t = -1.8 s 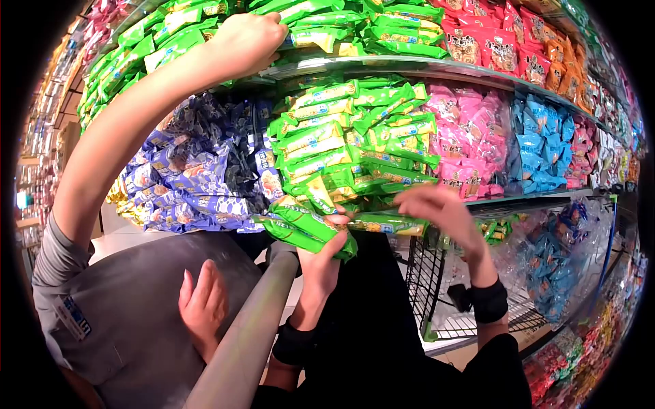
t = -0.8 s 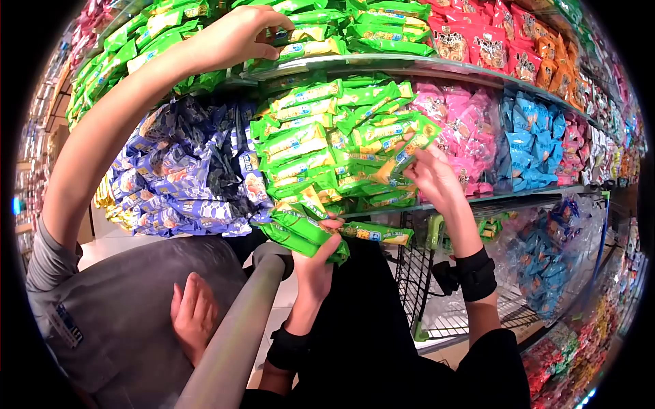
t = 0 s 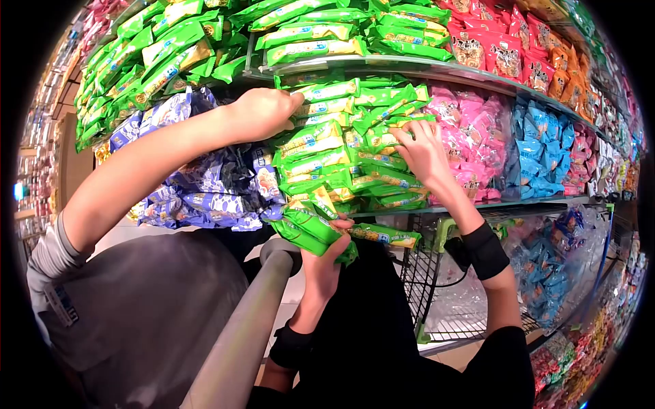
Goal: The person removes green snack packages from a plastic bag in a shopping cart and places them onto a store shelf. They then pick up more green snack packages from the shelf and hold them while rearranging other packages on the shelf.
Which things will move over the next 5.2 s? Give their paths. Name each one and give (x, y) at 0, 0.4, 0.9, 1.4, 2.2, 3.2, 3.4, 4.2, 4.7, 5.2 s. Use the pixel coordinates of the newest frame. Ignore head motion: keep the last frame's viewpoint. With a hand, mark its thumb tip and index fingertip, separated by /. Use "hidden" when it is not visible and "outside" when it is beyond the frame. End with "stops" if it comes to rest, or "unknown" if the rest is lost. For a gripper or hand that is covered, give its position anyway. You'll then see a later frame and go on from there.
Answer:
bunch of green snack packages: (312, 227) (307, 226) (303, 225) (345, 226) (364, 218) (343, 220) (336, 219) (341, 226) (345, 226) (340, 225)
green snack package: (385, 236) (381, 234) (377, 233) (400, 245) (414, 241) (398, 238) (393, 236) (396, 243) stops
green snack package: hidden hidden (384, 162) (381, 159) (425, 152) (415, 140) (396, 149) (383, 151) stops
green snack package: hidden hidden hidden hidden hidden hidden hidden (386, 166) (393, 165) (405, 167)
left hand: (346, 237)/(341, 221) (342, 235)/(339, 221) (336, 216)/(333, 198) (377, 240)/(376, 226) (393, 230)/(393, 220) (370, 231)/(370, 219) (368, 230)/(368, 219) (370, 238)/(371, 226) stops
right hand: (402, 145)/(396, 127) (402, 145)/(395, 127) (407, 160)/(410, 145) (397, 166)/(399, 156) (443, 179)/(436, 165) (430, 160)/(433, 146) (420, 158)/(421, 142) (419, 159)/(419, 140) (429, 170)/(431, 159) (435, 172)/(438, 168)

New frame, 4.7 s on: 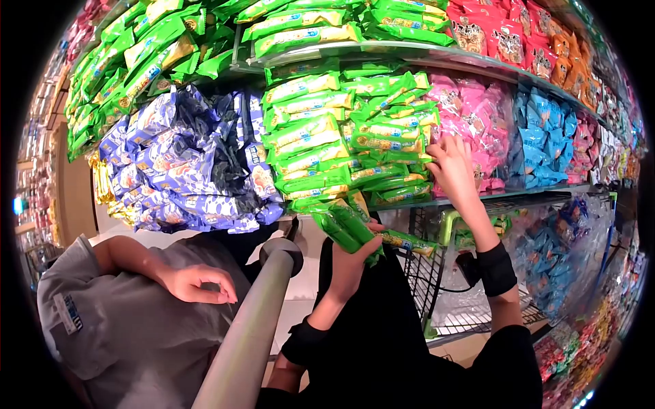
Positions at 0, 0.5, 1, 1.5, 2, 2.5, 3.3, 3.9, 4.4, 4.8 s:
bunch of green snack packages: (346, 224) (340, 223) (341, 225) (342, 225) (346, 228) (343, 228) (344, 229) (337, 228) (316, 222) (332, 226)
green snack package: (406, 242) (403, 241) (404, 242) (407, 243) (407, 245) (407, 245) (408, 244) (412, 244) (405, 218) (408, 226)
green snack package: (394, 157) (407, 160) (432, 159) (435, 161) (429, 162) (386, 163) (388, 157) stops
left hand: (379, 237)/(378, 224) (376, 235)/(375, 222) (376, 237)/(376, 224) (378, 238)/(376, 224) (381, 240)/(379, 227) (381, 241)/(380, 228) (379, 239)/(377, 226) (372, 238)/(373, 224) (348, 223)/(349, 209) (365, 234)/(367, 216)
right hand: (432, 162)/(434, 150) (440, 163)/(443, 160) (471, 148)/(463, 146) (434, 185)/(446, 154) (442, 185)/(472, 136) (414, 165)/(405, 152) (389, 149)/(385, 133) (406, 152)/(407, 141) (414, 231)/(409, 225) (417, 239)/(410, 224)

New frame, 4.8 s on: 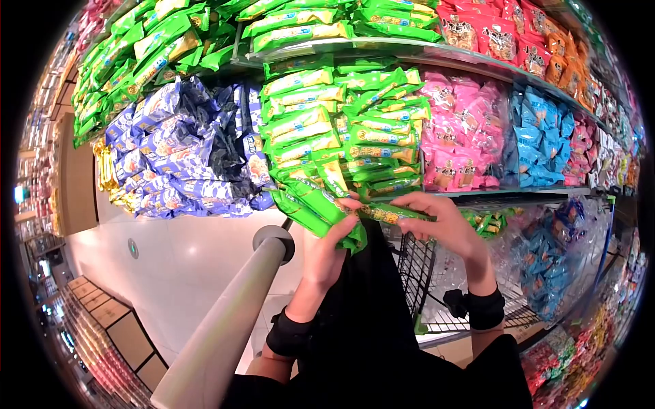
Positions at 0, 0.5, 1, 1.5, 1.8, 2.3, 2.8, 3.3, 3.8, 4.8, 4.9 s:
bunch of green snack packages: (317, 208) (311, 210) (311, 210) (304, 208) (302, 205) (292, 203) (313, 204) (314, 200) (314, 203) (323, 191) (329, 189)
green snack package: (394, 214) (389, 201) (385, 197) (376, 197) (371, 200) (393, 144) (383, 111) (371, 111) (377, 109) stops
green snack package: (378, 92) (378, 92) (378, 92) (378, 92) (378, 92) (378, 92) (378, 92) (378, 92) (386, 89) (386, 77) (386, 77)
left hand: (349, 216)/(351, 200) (328, 206)/(336, 194) (339, 209)/(340, 194) (331, 208)/(333, 193) (328, 207)/(330, 193) (315, 200)/(319, 187) (335, 206)/(338, 193) (342, 204)/(344, 191) (339, 207)/(340, 195) (302, 206)/(335, 187) (311, 203)/(342, 193)
right hand: (401, 224)/(395, 210) (433, 185)/(428, 192) (429, 182)/(425, 187) (422, 184)/(419, 191) (393, 210)/(395, 187) (413, 158)/(415, 136) (402, 116)/(406, 99) (395, 116)/(397, 104) (400, 77)/(405, 76) (403, 253)/(405, 240) (428, 217)/(424, 201)

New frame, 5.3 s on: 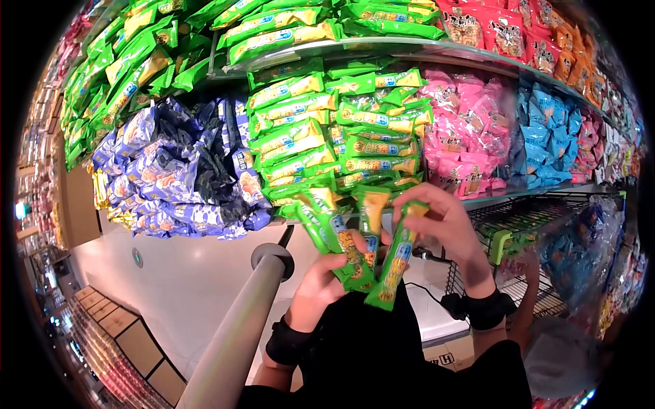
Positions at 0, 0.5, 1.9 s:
bunch of green snack packages: (340, 235) (312, 221) (314, 206)
green snack package: (398, 256) (404, 103) (403, 90)
left hand: (337, 257)/(362, 248) (325, 240)/(343, 220) (333, 219)/(339, 204)
right hand: (410, 214)/(403, 198) (437, 100)/(436, 90) (433, 87)/(430, 73)

